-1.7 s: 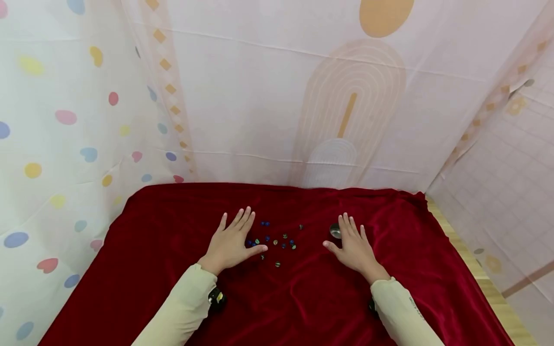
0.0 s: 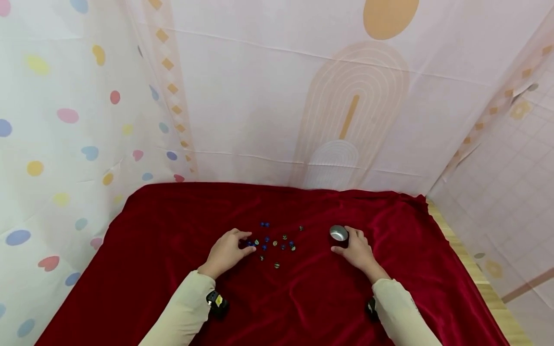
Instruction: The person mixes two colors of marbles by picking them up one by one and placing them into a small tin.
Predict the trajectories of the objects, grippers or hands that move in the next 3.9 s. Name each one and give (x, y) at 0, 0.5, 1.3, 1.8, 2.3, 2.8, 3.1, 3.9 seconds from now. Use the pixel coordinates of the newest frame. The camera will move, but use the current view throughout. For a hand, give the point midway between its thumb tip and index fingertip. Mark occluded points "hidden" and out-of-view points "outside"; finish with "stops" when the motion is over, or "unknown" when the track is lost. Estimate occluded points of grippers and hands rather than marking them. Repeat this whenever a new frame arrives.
blue marble: (249, 243) (249, 243) (249, 242) (262, 231) (294, 227) (320, 228) (334, 232) hidden
left hand: (241, 241) (238, 242) (239, 242) (252, 232) (282, 227) (308, 231) (322, 231) (306, 220)

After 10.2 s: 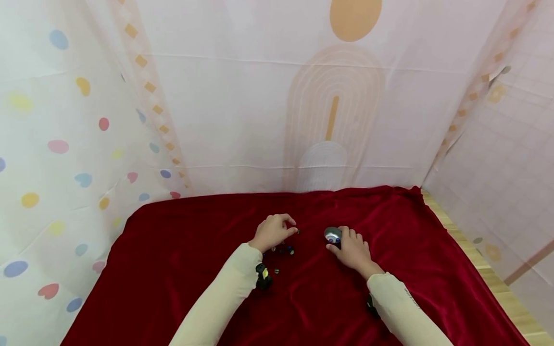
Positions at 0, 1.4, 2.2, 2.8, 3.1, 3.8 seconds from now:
green swirl marble: (255, 250) (255, 250) (255, 249) (254, 249) (256, 243) (288, 230)
left hand: (284, 227) (244, 248) (244, 250) (243, 249) (246, 243) (277, 229)

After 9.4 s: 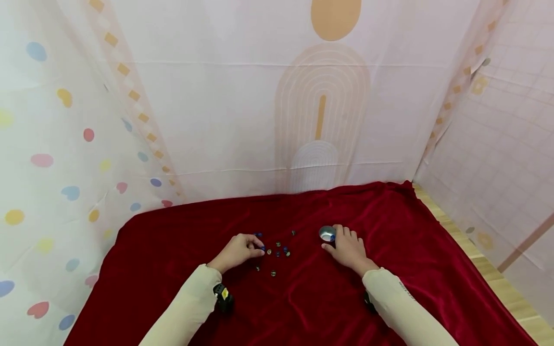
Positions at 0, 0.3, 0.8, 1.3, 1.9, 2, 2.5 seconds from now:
blue marble: (262, 249) (272, 242) (291, 236) (309, 234) (322, 233) stops
left hand: (252, 249) (261, 243) (278, 237) (297, 234) (310, 235) stops

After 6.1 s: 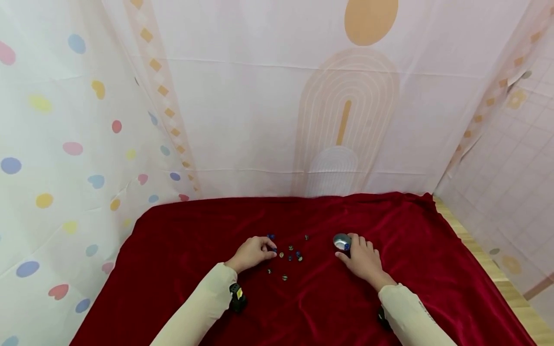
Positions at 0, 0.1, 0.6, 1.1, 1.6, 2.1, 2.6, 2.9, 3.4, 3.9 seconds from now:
blue marble: (274, 250) (275, 250) (293, 239) (318, 232) (334, 236) (338, 237) hidden hidden hidden hidden
left hand: (264, 250) (266, 250) (283, 240) (306, 233) (321, 236) (326, 238) (317, 231) (297, 228) (270, 225) (259, 228)

